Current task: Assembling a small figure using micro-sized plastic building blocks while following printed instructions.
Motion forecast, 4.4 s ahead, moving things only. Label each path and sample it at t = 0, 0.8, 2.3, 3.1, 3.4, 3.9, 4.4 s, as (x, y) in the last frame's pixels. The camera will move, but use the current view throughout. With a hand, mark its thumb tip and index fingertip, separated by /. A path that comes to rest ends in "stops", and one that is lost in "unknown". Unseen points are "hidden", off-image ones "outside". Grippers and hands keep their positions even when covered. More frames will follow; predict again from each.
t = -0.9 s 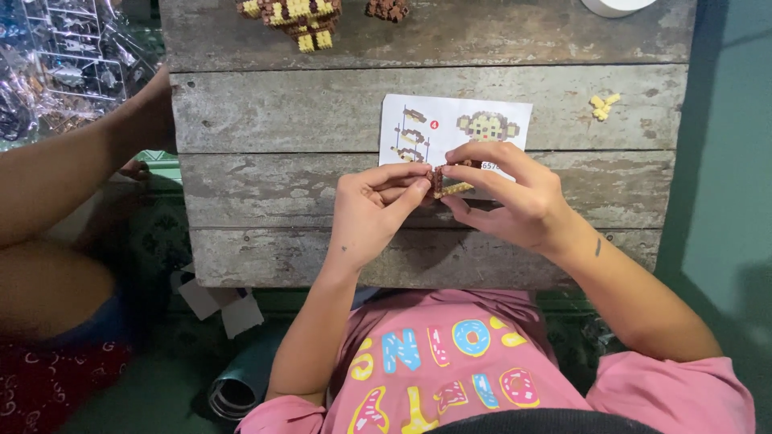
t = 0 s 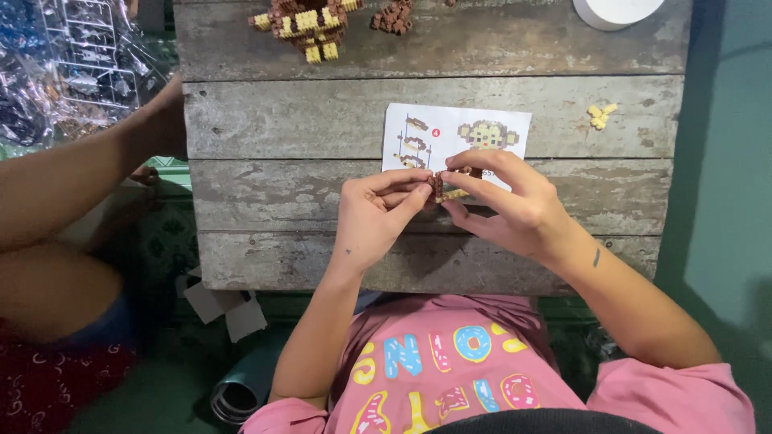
small brown and yellow block ring: (455, 184) (454, 183) (459, 161) (470, 149) (467, 149) (519, 103) (471, 120)
brown and yellow block monkey figure: (308, 20) (308, 20) (308, 20) (319, 18) (364, 41) (410, 80) (438, 124)
left hand: (426, 189)/(427, 171) (431, 186)/(429, 167) (323, 67)/(303, 19) (299, 40)/outside (343, 65)/(329, 10) (382, 103)/(381, 52) (423, 139)/(438, 99)
right hand: (449, 194)/(443, 175) (451, 188)/(445, 170) (473, 177)/(481, 170) (485, 173)/(494, 155) (482, 171)/(489, 153) (535, 125)/(550, 120) (494, 137)/(503, 126)

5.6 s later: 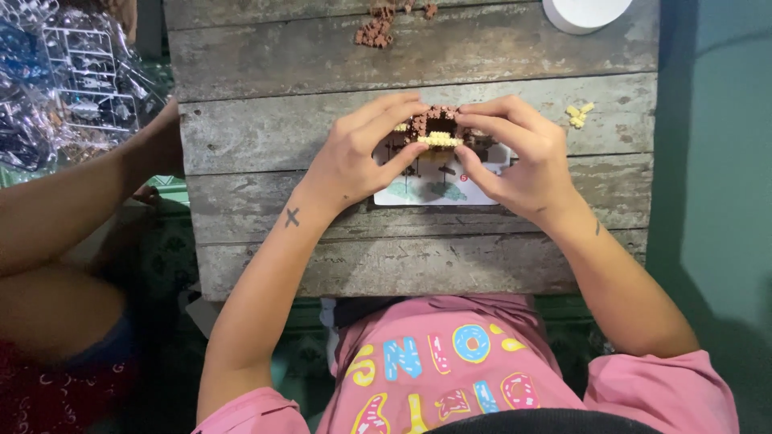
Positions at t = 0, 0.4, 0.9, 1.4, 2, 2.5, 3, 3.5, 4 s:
brown and yellow block monkey figure: (437, 131) (441, 137) (444, 137) (433, 149) (442, 141) (449, 146) (453, 142) (449, 141) (445, 132)
left hand: (425, 141)/(431, 104) (426, 149)/(431, 112) (439, 156)/(444, 104) (456, 167)/(455, 126) (460, 173)/(445, 115) (457, 179)/(456, 123) (456, 180)/(457, 110) (449, 170)/(454, 109) (436, 146)/(433, 94)
right hand: (457, 142)/(455, 117) (453, 153)/(450, 103) (456, 155)/(459, 116) (438, 163)/(446, 138) (460, 163)/(460, 114) (457, 171)/(464, 124) (464, 165)/(466, 113) (452, 166)/(461, 111) (469, 154)/(481, 90)

